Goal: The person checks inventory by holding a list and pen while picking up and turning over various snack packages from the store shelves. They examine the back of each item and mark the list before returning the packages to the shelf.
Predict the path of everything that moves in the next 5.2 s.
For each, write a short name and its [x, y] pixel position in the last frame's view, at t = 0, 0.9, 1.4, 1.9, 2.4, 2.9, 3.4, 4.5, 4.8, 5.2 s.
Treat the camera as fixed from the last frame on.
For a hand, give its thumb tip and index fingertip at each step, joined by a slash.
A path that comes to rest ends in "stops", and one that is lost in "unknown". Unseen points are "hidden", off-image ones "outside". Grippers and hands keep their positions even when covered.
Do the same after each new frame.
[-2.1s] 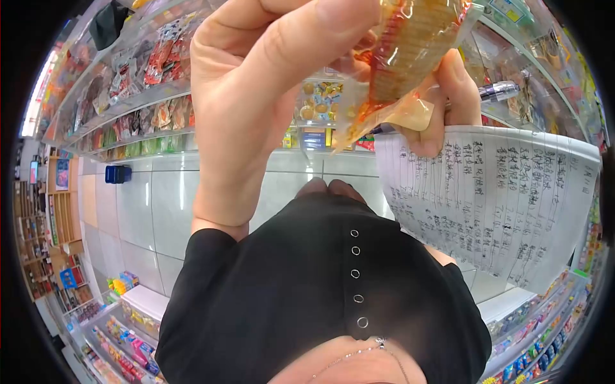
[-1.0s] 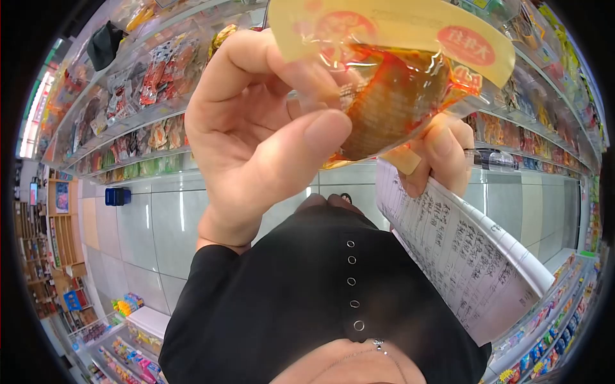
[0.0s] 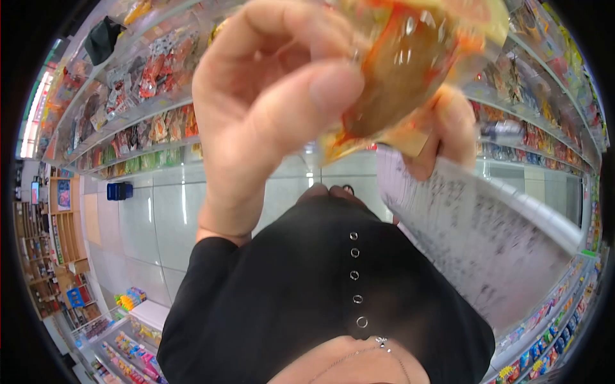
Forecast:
handwritten paper list: [480, 235] [473, 198] [471, 195] [473, 198] [473, 203] [425, 171] [386, 155] [302, 159] [317, 143] [320, 169]
pen: [499, 131] [479, 102] [472, 96] [471, 99] [472, 110] [382, 178] hidden [315, 140] [299, 153] [269, 180]
clear snack pack with pale yellow top: [404, 67] [400, 68] [384, 68] [386, 49] [387, 58] [338, 97] hidden hidden hidden hidden
long yellow snack pack: hidden hidden hidden hidden hidden hidden hidden [229, 40] [237, 65] [278, 135]
left hand: [291, 85]/[310, 44] [262, 75]/[312, 56] [307, 50]/[322, 50] [341, 71]/[328, 61] [359, 64]/[365, 30] [327, 97]/[338, 95] [332, 75]/[332, 61] [228, 37]/[223, 30] [226, 74]/[233, 63] [241, 131]/[237, 125]
right hand: [461, 92]/[403, 102] [446, 70]/[397, 64] [444, 72]/[408, 93] [413, 78]/[377, 77] [420, 95]/[393, 89] [383, 140]/[371, 148] [360, 152]/[359, 162] [301, 134]/[292, 145] [285, 112]/[275, 124] [268, 143]/[254, 153]

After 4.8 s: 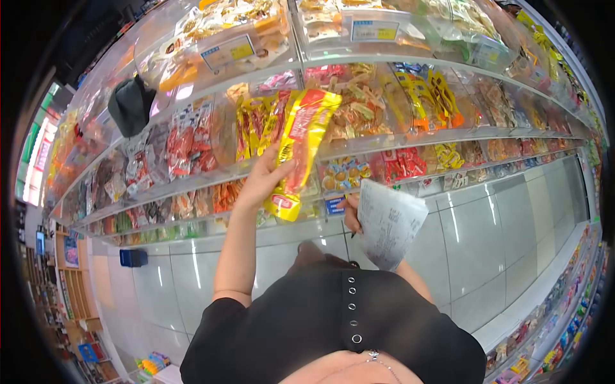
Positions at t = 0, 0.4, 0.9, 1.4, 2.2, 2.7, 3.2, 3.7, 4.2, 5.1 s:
handwritten paper list: [389, 223] [397, 245] [385, 273] [380, 276] [383, 274] [395, 269] [381, 282] [348, 294] [356, 290] [357, 297]
pen: [363, 230] [354, 262] hidden hidden hidden hidden [360, 237] [340, 259] [347, 248] [346, 257]
long yellow snack pack: [301, 152] [359, 222] [316, 248] [313, 240] [317, 225] [328, 235] [323, 229] [288, 234] [291, 243] [291, 252]
left hand: [294, 163]/[292, 148] [322, 222]/[320, 218] [289, 244]/[280, 223] [321, 275]/[314, 254] [328, 277]/[326, 263] [339, 282]/[334, 260] [332, 273]/[308, 240] [310, 244]/[292, 221] [285, 238]/[279, 219] [269, 235]/[265, 220]
right hand: [356, 198]/[346, 210] [351, 230]/[337, 240] [328, 256]/[324, 254] [324, 249]/[333, 254] [332, 249]/[329, 248] [345, 248]/[343, 248] [338, 246]/[330, 243] [322, 268]/[315, 254] [324, 264]/[331, 264] [327, 276]/[324, 273]

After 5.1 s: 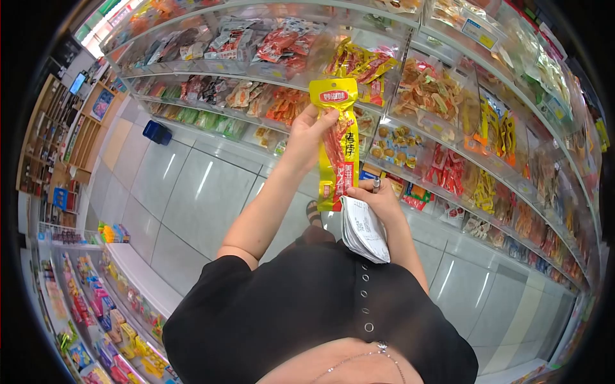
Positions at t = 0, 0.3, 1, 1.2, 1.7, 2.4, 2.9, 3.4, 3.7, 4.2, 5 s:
handwritten paper list: [363, 230] [365, 229] [360, 233] [355, 233] [358, 236] [347, 235] [347, 234] [343, 233] [348, 218] [355, 189] [338, 158]
pen: [377, 184] [376, 185] [371, 191] [367, 193] [369, 191] [343, 189] [342, 189] [343, 189] [358, 186] [367, 175] [350, 147]
long yellow snack pack: [337, 144] [341, 144] [335, 148] [332, 148] [332, 146] [297, 141] [300, 140] [303, 137] [325, 127] [361, 61] [344, 51]
left hand: [334, 113]/[337, 102] [339, 115]/[342, 102] [325, 111]/[332, 100] [321, 112]/[329, 100] [321, 106]/[328, 97] [300, 109]/[324, 97] [301, 107]/[332, 102] [308, 109]/[336, 104] [329, 109]/[337, 116] [371, 49]/[368, 46] [251, 28]/[262, 27]
right hand: [350, 192]/[348, 189] [351, 191]/[348, 190] [347, 196]/[345, 196] [344, 198]/[344, 199] [345, 194]/[345, 195] [320, 199]/[317, 197] [317, 198]/[315, 199] [317, 197]/[316, 198] [343, 187]/[339, 195] [356, 171]/[350, 178] [339, 143]/[334, 151]

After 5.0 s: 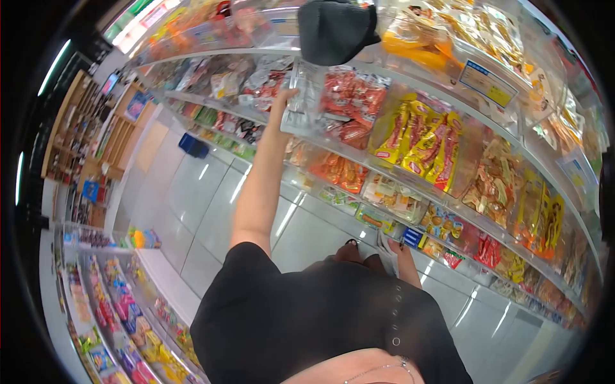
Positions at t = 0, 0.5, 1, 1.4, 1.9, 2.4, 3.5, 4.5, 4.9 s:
handwritten paper list: [387, 254] [365, 259] [305, 236] [276, 225] [280, 220] [284, 214] [300, 223] [299, 227] [304, 226]
pen: [402, 244] [379, 242] [326, 226] [285, 213] [290, 208] [295, 203] hidden hidden hidden
silver and red snack pouch: [304, 98] [251, 145] [193, 142] [182, 134] [187, 128] [189, 131] [197, 141] [206, 137] [253, 106]
left hand: [296, 90]/[310, 82] [229, 153]/[256, 125] [175, 148]/[196, 126] [168, 143]/[187, 120] [173, 137]/[193, 114] [175, 141]/[195, 117] [182, 151]/[204, 128] [189, 148]/[214, 124] [244, 100]/[264, 89]
right hand: [391, 239]/[384, 243] [367, 246]/[366, 252] [294, 232]/[294, 238] [275, 218]/[275, 222] unknown

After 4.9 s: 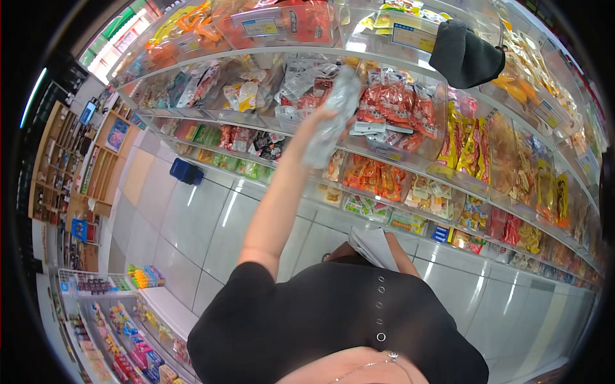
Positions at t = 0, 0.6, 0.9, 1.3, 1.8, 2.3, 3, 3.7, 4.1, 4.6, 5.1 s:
handwritten paper list: [367, 243] [367, 239] [336, 223] [292, 222] [298, 225] [285, 223] [275, 222] [152, 174] [147, 200] [174, 222] [210, 214]
pen: hidden [381, 228] [352, 224] [308, 216] hidden hidden hidden [176, 144] [173, 164] [188, 234] [214, 188]
silver and red snack pouch: [332, 117] [317, 73] [315, 75] hidden hidden hidden hidden hidden hidden hidden hidden
silver and red snack pouch: hidden hidden hidden [310, 73] [252, 102] [250, 146] [272, 179] [235, 132] [197, 136] [190, 169] [191, 176]
left hand: [336, 110]/[345, 98] [312, 84]/[304, 71] [308, 95]/[303, 76] [287, 74]/[291, 61] [236, 115]/[240, 111] [232, 146]/[232, 139] [259, 184]/[267, 175] [220, 136]/[218, 125] [192, 144]/[200, 133] [169, 158]/[194, 160] [167, 167]/[194, 166]

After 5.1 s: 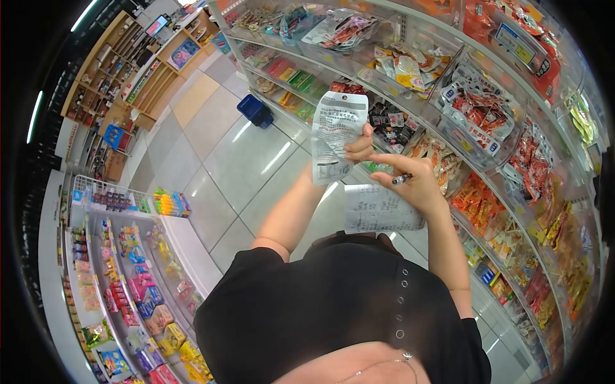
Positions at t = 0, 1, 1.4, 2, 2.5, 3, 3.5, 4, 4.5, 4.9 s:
handwritten paper list: [381, 208] [405, 243] [431, 240] [381, 161] [387, 146] [407, 161] [437, 171] [437, 168] [434, 168] [425, 161]
pen: [402, 179] [433, 244] [454, 243] [399, 175] [414, 161] hidden hidden hidden hidden hidden
silver and red snack pouch: [337, 136] [485, 100] [483, 114] stops
white and yellow snack pouch: hidden [411, 63] [411, 63] [389, 35] [359, 53] [390, 111] [400, 128] [395, 122] [392, 120] [386, 116]
left hand: [324, 114]/[371, 133] [482, 102]/[483, 89] [405, 77]/[418, 66] [389, 35]/[393, 39] [364, 47]/[371, 51] [397, 101]/[400, 103] [365, 130]/[392, 110] [360, 129]/[378, 113] [356, 133]/[371, 124] [350, 133]/[366, 123]
right hand: [376, 179]/[377, 159] [418, 248]/[418, 242] [442, 238]/[446, 238] [388, 164]/[396, 165] [398, 152]/[403, 152] [418, 109]/[408, 107] [436, 140]/[425, 120] [441, 140]/[426, 117] [439, 136]/[423, 113] [431, 129]/[417, 108]

